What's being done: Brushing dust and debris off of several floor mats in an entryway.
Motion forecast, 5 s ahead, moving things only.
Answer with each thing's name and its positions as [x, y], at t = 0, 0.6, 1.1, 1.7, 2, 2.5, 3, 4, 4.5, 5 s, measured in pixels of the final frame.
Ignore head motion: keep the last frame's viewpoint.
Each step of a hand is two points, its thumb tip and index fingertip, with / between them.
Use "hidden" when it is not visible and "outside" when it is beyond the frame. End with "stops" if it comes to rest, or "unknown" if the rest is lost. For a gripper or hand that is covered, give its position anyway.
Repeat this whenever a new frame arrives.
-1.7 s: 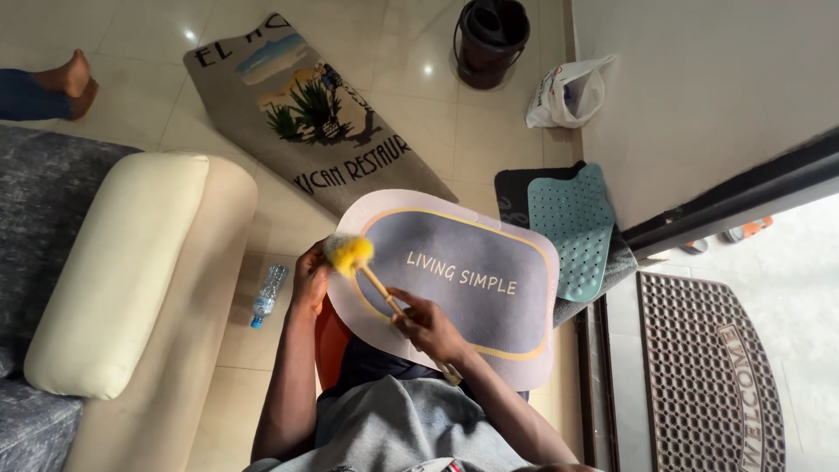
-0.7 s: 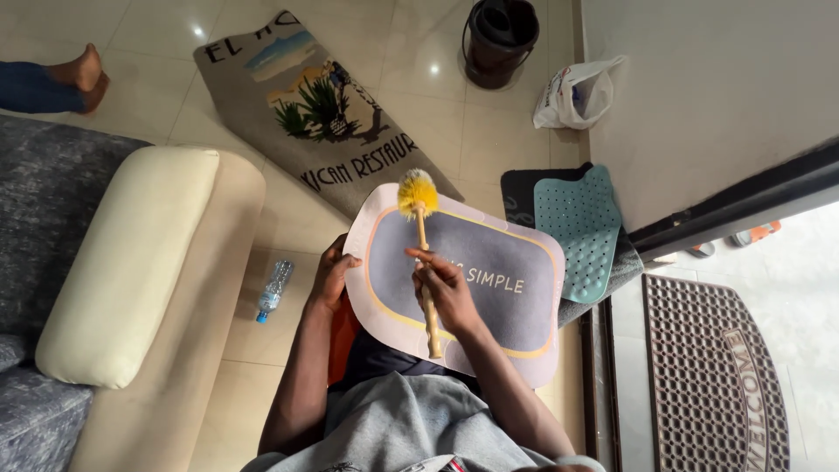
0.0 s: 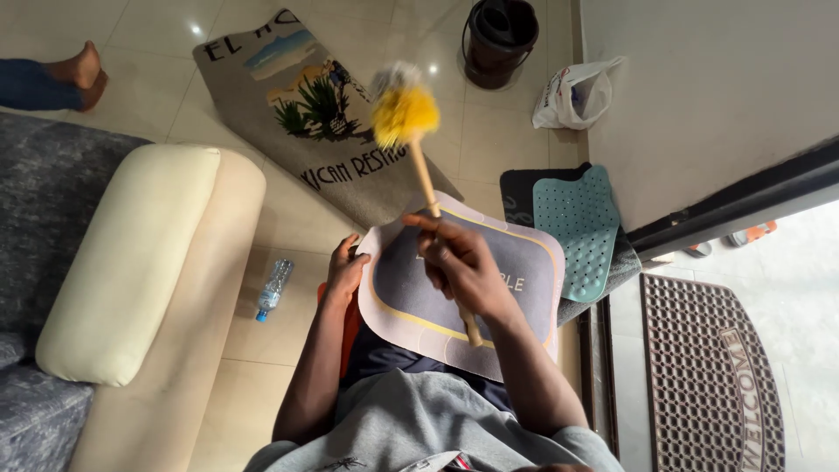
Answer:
yellow brush with wooden handle: [433, 207] [417, 272] [409, 282] [429, 277] [414, 283] [437, 287] [428, 271] [443, 253] [466, 249] [476, 247]
left hand: [368, 255]/[357, 233] [350, 247]/[356, 230] [347, 242]/[354, 231] [350, 244]/[352, 236] [349, 242]/[352, 235] [395, 282]/[457, 234] [428, 451]/[543, 411] [433, 225]/[434, 232] [399, 237]/[404, 240] [418, 245]/[403, 225]
right hand: [427, 240]/[409, 221] [418, 284]/[419, 253] [418, 292]/[410, 258] [429, 296]/[423, 261] [420, 295]/[401, 278] [429, 284]/[421, 287] [422, 286]/[411, 280] [438, 258]/[428, 258] [462, 251]/[448, 245] [470, 250]/[460, 240]

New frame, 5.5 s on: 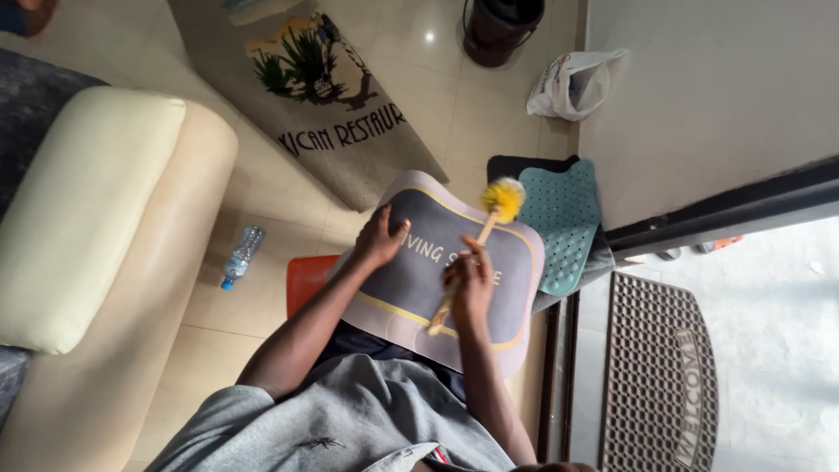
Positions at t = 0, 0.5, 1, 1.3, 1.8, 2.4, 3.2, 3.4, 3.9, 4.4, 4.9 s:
grey oval Living Simple mat: [438, 266] [434, 265] [416, 246] [429, 264] [424, 262] [423, 260] [431, 240] [430, 239] [422, 239] stops
yellow brush with wooden handle: [473, 254] [472, 259] [467, 256] [451, 262] [491, 250] [468, 243] [474, 267] [488, 264] [503, 258] [473, 248] [466, 243]
left hand: [407, 221]/[387, 200] [369, 206]/[361, 229] [341, 158]/[328, 157] [401, 198]/[386, 175] [425, 225]/[412, 199] [444, 232]/[432, 199] [410, 181]/[410, 163] [410, 177]/[415, 172] [393, 165]/[402, 178] [394, 173]/[407, 183] [406, 191]/[405, 195]
right hand: [466, 254]/[464, 238] [462, 258]/[461, 243] [464, 253]/[460, 239] [447, 259]/[444, 237] [490, 246]/[495, 226] [472, 240]/[471, 222] [462, 263]/[466, 260] [484, 260]/[473, 262] [515, 265]/[496, 238] [485, 263]/[468, 234] [458, 235]/[457, 225]

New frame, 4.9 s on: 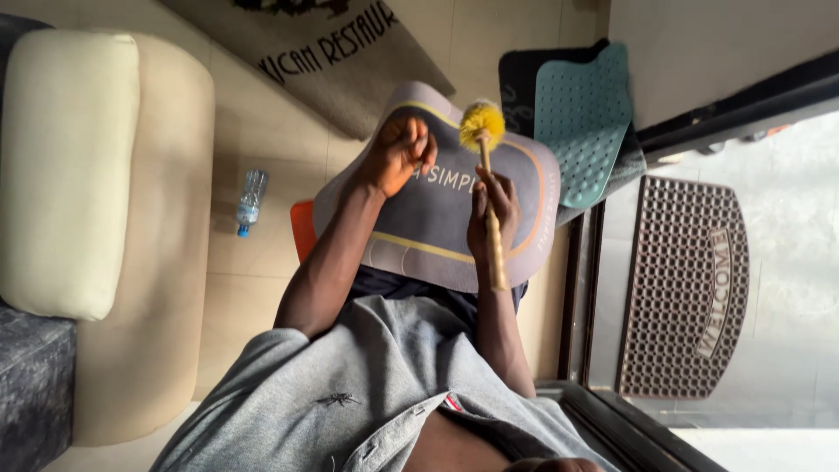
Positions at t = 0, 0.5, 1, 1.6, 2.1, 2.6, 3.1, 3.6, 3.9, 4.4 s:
grey oval Living Simple mat: [438, 190] [438, 190] [438, 190] [440, 203] stops
yellow brush with wooden handle: [489, 191] [499, 191] [501, 205] [477, 217] [512, 214] [542, 223] [517, 211] [555, 224] [574, 221] [566, 214]
left hand: [416, 140]/[415, 143] [413, 147]/[415, 170] [428, 177]/[440, 177] [424, 178]/[419, 189] [476, 173]/[479, 187] [500, 214]/[493, 182] [487, 200]/[479, 169] [484, 199]/[481, 172] stops
right hand: [479, 183]/[477, 171] [490, 178]/[487, 168] [497, 195]/[490, 186] [484, 203]/[475, 203] [510, 197]/[506, 183] [544, 200]/[538, 193] [535, 195]/[529, 193] [564, 208]/[553, 200] [575, 206]/[569, 199] [566, 197]/[561, 192]

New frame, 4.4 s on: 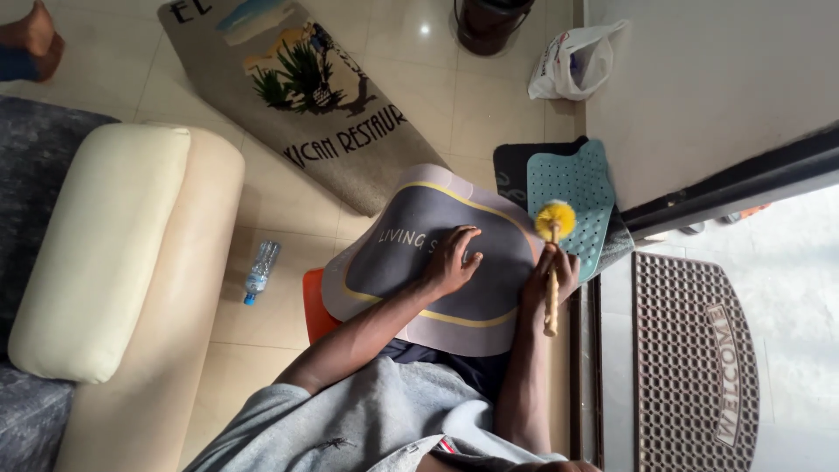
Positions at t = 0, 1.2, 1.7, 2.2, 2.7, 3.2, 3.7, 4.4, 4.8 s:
yellow brush with wooden handle: [553, 265] [511, 272] [505, 280] [534, 266] [556, 268] [557, 270] [485, 272] [431, 274] [447, 246]
left hand: [480, 254]/[477, 232] [482, 256]/[476, 223] [480, 255]/[476, 233] [443, 223]/[411, 191] [423, 240]/[394, 204] [450, 255]/[450, 222] [370, 233]/[372, 217] [362, 230]/[360, 237] [364, 225]/[339, 198]
right hand: [551, 249]/[547, 246] [499, 250]/[499, 264] [504, 256]/[497, 272] [524, 244]/[524, 258] [549, 251]/[549, 239] [552, 249]/[554, 242] [529, 271]/[484, 268] [504, 266]/[479, 282] [533, 256]/[502, 269]

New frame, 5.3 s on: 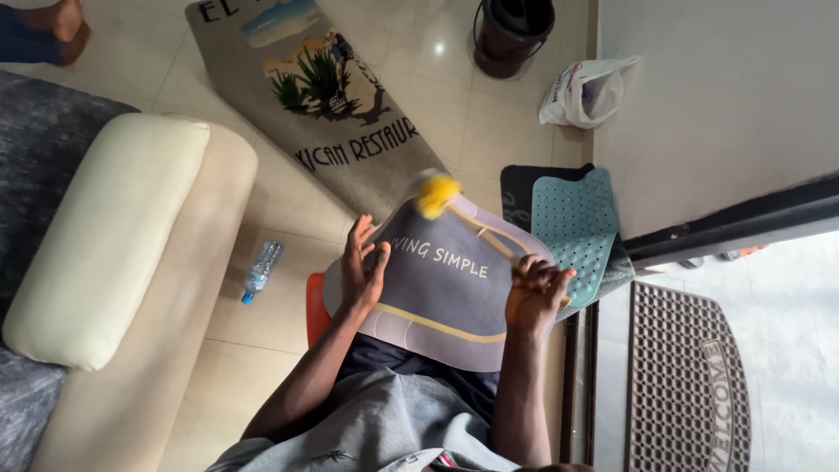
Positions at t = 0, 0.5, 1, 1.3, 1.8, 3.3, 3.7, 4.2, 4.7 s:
yellow brush with wooden handle: [493, 240] [520, 234] [463, 254] [481, 253] [475, 252] [478, 275] [483, 293] [489, 271] [499, 264]
left hand: [383, 243]/[361, 214] [413, 252]/[400, 222] [442, 271]/[438, 251] [427, 268]/[424, 253] [423, 266]/[419, 253] [411, 244]/[411, 237] [410, 257]/[414, 253] [384, 264]/[381, 229] [392, 251]/[385, 223]
right hand: [569, 274]/[536, 283] [579, 263]/[550, 274] [539, 266]/[513, 282] [567, 279]/[537, 290] [550, 282]/[521, 292] [538, 270]/[516, 271] [516, 279]/[499, 294] [535, 250]/[511, 272] [556, 243]/[533, 261]

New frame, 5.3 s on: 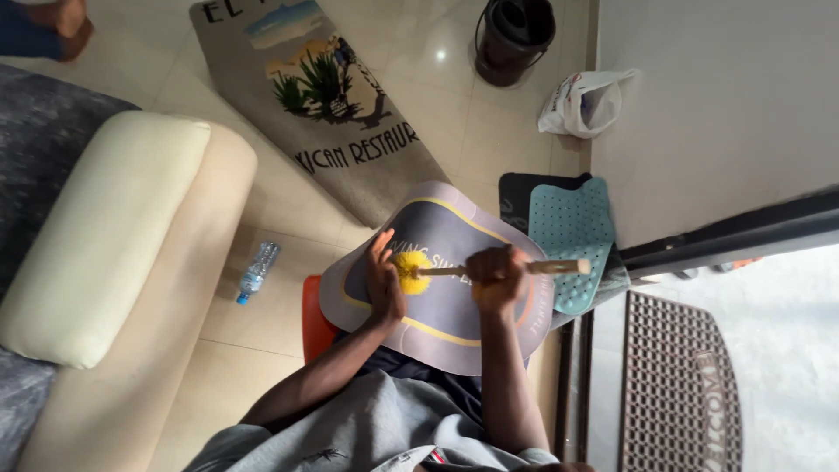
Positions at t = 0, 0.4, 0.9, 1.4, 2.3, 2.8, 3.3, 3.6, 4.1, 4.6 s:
grey oval Living Simple mat: [438, 278] [438, 276] [439, 277] [438, 277] [424, 270] [429, 269] [422, 267] [426, 266] [420, 266] [428, 263]
yellow brush with wooden handle: [485, 270] [489, 241] [517, 221] [481, 248] [544, 261] [570, 275] [606, 283] [545, 285] [535, 290] [555, 309]
left hand: [392, 262]/[383, 231] [431, 269]/[407, 234] [431, 261]/[437, 247] [438, 281]/[439, 263] [450, 279]/[436, 243] [442, 278]/[428, 227] [449, 249]/[434, 204] [446, 226]/[407, 193] [441, 212]/[413, 178] [424, 183]/[410, 178]
right hand: [520, 255]/[505, 271] [537, 223]/[513, 241] [570, 214]/[542, 226] [535, 229]/[507, 247] [573, 243]/[555, 250] [597, 261]/[586, 264] [629, 246]/[618, 252] [516, 249]/[528, 246] [510, 257]/[518, 249] [542, 273]/[546, 258]

